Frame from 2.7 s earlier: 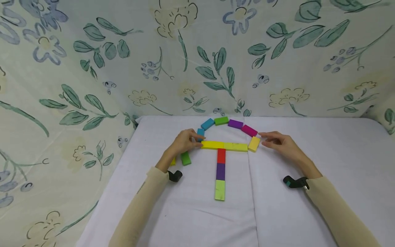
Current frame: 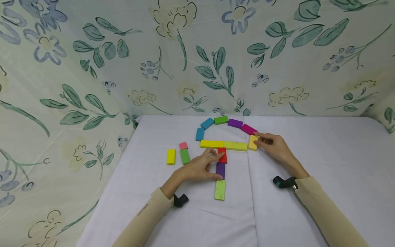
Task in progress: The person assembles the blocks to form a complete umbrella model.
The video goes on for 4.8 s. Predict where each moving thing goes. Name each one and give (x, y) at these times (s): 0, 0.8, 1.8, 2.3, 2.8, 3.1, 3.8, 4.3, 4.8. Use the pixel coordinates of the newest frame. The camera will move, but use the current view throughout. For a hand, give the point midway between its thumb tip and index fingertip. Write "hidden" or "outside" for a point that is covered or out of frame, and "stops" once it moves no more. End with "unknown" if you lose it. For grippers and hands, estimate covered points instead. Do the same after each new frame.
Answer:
left hand: (227, 167) (228, 163) (222, 172) (225, 175) (226, 174) (227, 173) (227, 183) (230, 183) (229, 177)

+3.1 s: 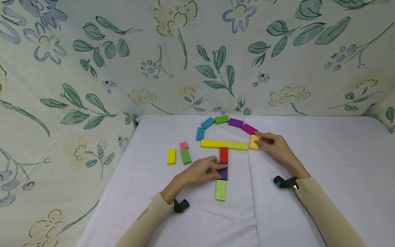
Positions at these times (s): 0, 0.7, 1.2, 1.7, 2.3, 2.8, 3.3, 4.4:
left hand: (227, 173) (227, 183) (231, 183) (230, 177) (227, 173) (228, 174) (228, 174) (188, 158)
right hand: (260, 137) (259, 137) (259, 137) (260, 137) (253, 125) (249, 126) stops

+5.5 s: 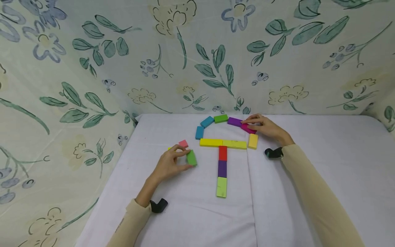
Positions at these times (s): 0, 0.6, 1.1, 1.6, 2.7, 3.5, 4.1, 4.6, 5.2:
green rectangular block: (191, 158) (202, 181) (205, 193) (205, 194) (213, 201) stops
left hand: (194, 159) (204, 182) (210, 195) (208, 191) (212, 200) stops
right hand: (248, 125) (248, 124) (248, 124) (249, 124) (248, 124) (249, 123) (247, 142) (226, 194) (223, 194)

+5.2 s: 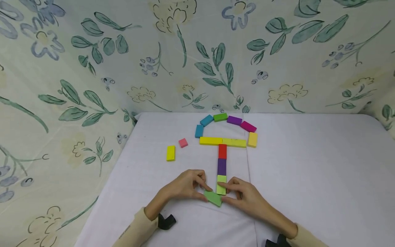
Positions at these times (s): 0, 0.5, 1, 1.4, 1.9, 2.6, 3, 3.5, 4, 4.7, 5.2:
yellow rectangular block: (171, 153) (171, 153) (171, 153) (171, 154) (170, 154) (188, 167) (190, 171) (190, 173) (190, 175) (196, 186) (196, 187)
left hand: (213, 197) (213, 197) (211, 193) (190, 158) (175, 155) (192, 170) (194, 175) (194, 173) (192, 174) (198, 185) (198, 186)

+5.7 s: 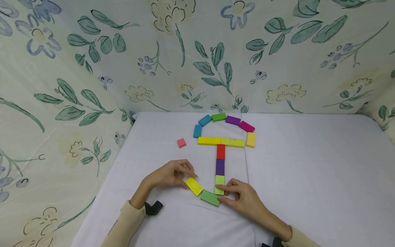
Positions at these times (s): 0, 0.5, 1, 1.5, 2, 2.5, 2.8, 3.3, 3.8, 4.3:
small pink square block: (181, 143) (181, 143) (181, 143) (181, 148) (184, 171) (185, 174) stops
left hand: (196, 183) (182, 146) (184, 143) (183, 149) (187, 173) (188, 177) stops

